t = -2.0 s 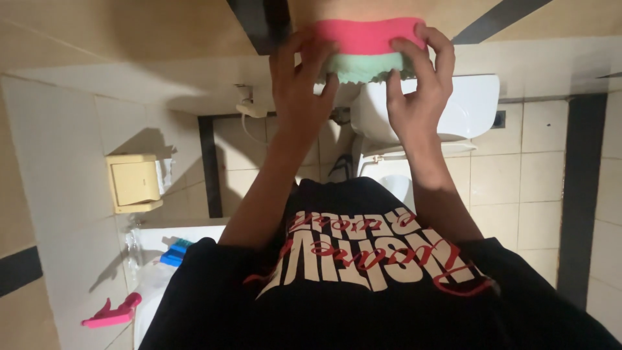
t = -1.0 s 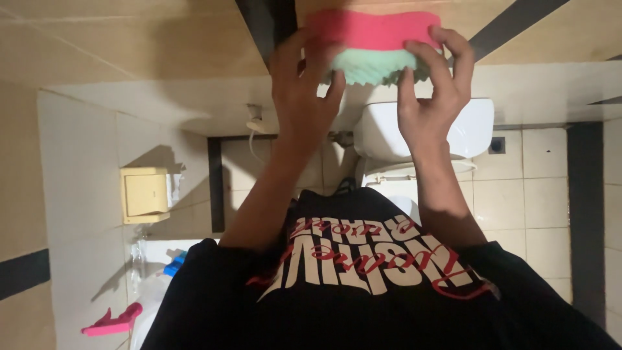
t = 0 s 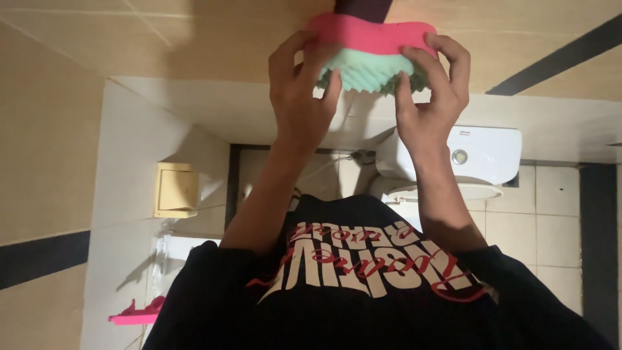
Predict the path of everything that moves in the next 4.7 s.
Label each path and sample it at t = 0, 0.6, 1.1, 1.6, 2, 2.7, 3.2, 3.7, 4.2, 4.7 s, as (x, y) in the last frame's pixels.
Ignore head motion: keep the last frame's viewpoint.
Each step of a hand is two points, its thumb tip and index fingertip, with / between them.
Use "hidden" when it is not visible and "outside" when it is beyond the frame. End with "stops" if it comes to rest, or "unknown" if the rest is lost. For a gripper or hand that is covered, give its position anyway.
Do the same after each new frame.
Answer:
pink and green sponge: (371, 52) (338, 51) (324, 60) (322, 74) (319, 76) (327, 51) (306, 50) (284, 51) (286, 65) (287, 76)
left hand: (337, 69)/(333, 45) (306, 67)/(299, 42) (296, 78)/(292, 50) (297, 89)/(292, 63) (295, 91)/(292, 68) (296, 67)/(291, 44) (277, 66)/(268, 41) (266, 72)/(248, 39) (269, 83)/(255, 56) (274, 90)/(263, 69)
right hand: (404, 76)/(406, 52) (371, 74)/(371, 50) (344, 89)/(348, 60) (342, 96)/(344, 74) (339, 98)/(341, 75) (352, 77)/(359, 56) (331, 77)/(336, 53) (307, 75)/(311, 50) (308, 85)/(309, 68) (311, 95)/(311, 80)

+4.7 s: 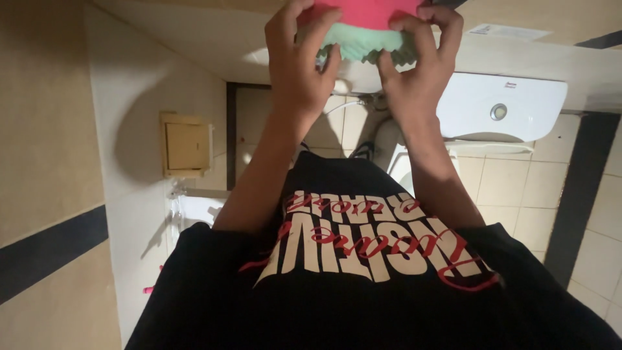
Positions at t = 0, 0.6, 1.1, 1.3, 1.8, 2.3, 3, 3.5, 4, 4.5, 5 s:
pink and green sponge: (363, 25) (387, 6) outside outside outside outside (299, 12) (348, 15) (434, 21) (503, 28) (523, 29)
left hand: (340, 44)/(336, 15) (353, 30)/outside (361, 17)/outside (343, 11)/outside (269, 10)/outside (262, 19)/outside (274, 33)/outside (319, 36)/(308, 4) (395, 43)/(399, 9) (460, 48)/(478, 10) (478, 50)/(489, 10)
right hand: (385, 52)/(397, 34) (411, 40)/(429, 16) (423, 31)/outside (408, 27)/outside (337, 23)/outside (325, 29)/outside (332, 42)/(336, 15) (382, 46)/(398, 10) (457, 51)/(496, 10) (513, 57)/(564, 20) (535, 57)/(591, 19)

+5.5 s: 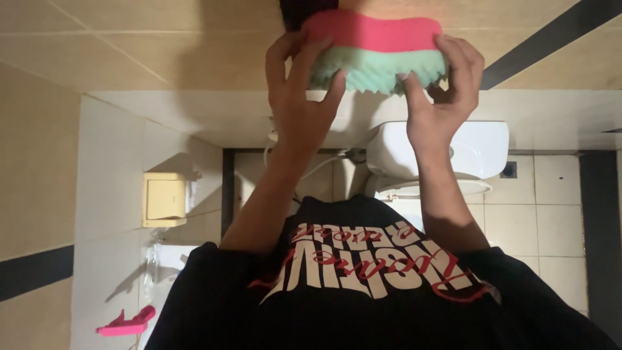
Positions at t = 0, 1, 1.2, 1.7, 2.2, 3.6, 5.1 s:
pink and green sponge: (373, 52) (321, 42) (311, 44) (309, 50) (307, 70) (319, 54) (456, 57)
left hand: (343, 73)/(326, 42) (288, 64)/(263, 34) (280, 66)/(252, 36) (281, 75)/(258, 45) (282, 90)/(267, 62) (290, 74)/(272, 48) (416, 79)/(417, 49)
right hand: (404, 75)/(432, 43) (359, 66)/(376, 34) (346, 65)/(362, 28) (340, 73)/(350, 38) (340, 90)/(344, 65) (355, 78)/(363, 52) (488, 79)/(510, 54)

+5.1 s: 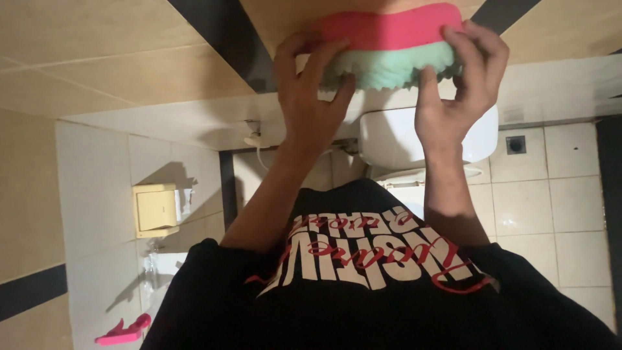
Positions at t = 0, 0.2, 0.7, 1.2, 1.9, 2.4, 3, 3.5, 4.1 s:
pink and green sponge: (387, 49) (391, 48) (352, 51) (284, 60) (260, 71) (270, 78) (276, 83) (270, 75) (274, 54)
left hand: (352, 75)/(339, 47) (355, 75)/(343, 46) (316, 76)/(301, 50) (260, 85)/(233, 58) (243, 97)/(218, 69) (257, 101)/(232, 75) (260, 105)/(241, 83) (245, 98)/(224, 71) (249, 80)/(219, 54)
right hand: (428, 68)/(442, 41) (428, 67)/(442, 39) (390, 69)/(401, 40) (328, 76)/(328, 49) (300, 87)/(296, 57) (298, 92)/(296, 66) (306, 99)/(304, 74) (309, 90)/(304, 65) (321, 73)/(321, 45)

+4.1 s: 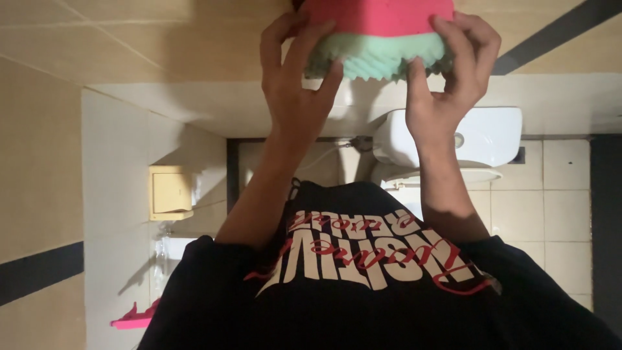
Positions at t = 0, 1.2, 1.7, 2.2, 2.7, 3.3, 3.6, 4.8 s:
pink and green sponge: (377, 33) (521, 40) (490, 39) (414, 35) (356, 40) (345, 60) (341, 69) (374, 73)
left hand: (340, 59)/(327, 26) (470, 63)/(484, 27) (439, 61)/(452, 26) (367, 62)/(363, 26) (318, 67)/(305, 31) (312, 82)/(301, 49) (318, 90)/(292, 64) (343, 87)/(317, 61)
right hand: (415, 58)/(431, 28) (548, 64)/(593, 25) (519, 62)/(551, 30) (447, 62)/(466, 23) (394, 65)/(402, 31) (378, 79)/(384, 47) (373, 84)/(383, 56) (408, 82)/(428, 61)

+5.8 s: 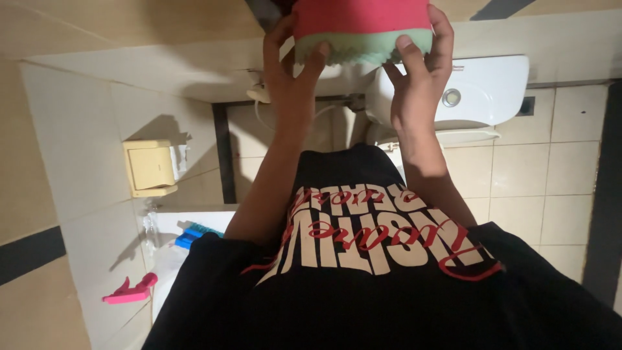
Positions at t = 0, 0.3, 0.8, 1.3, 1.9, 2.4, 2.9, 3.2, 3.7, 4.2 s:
pink and green sponge: (362, 29) (327, 31) (300, 38) (297, 51) (293, 34) (291, 22) (271, 23) (226, 26) (208, 37) (220, 55)
left hand: (324, 51)/(294, 18) (288, 52)/(257, 19) (265, 59)/(235, 29) (269, 67)/(241, 44) (255, 56)/(221, 25) (247, 51)/(209, 16) (228, 46)/(192, 15) (186, 49)/(143, 15) (172, 58)/(138, 29) (194, 87)/(160, 60)
right hand: (401, 42)/(425, 12) (366, 44)/(390, 12) (335, 50)/(358, 19) (328, 59)/(345, 33) (336, 46)/(360, 14) (342, 39)/outside (317, 38)/outside (266, 39)/outside (245, 49)/(265, 10) (256, 64)/(272, 27)

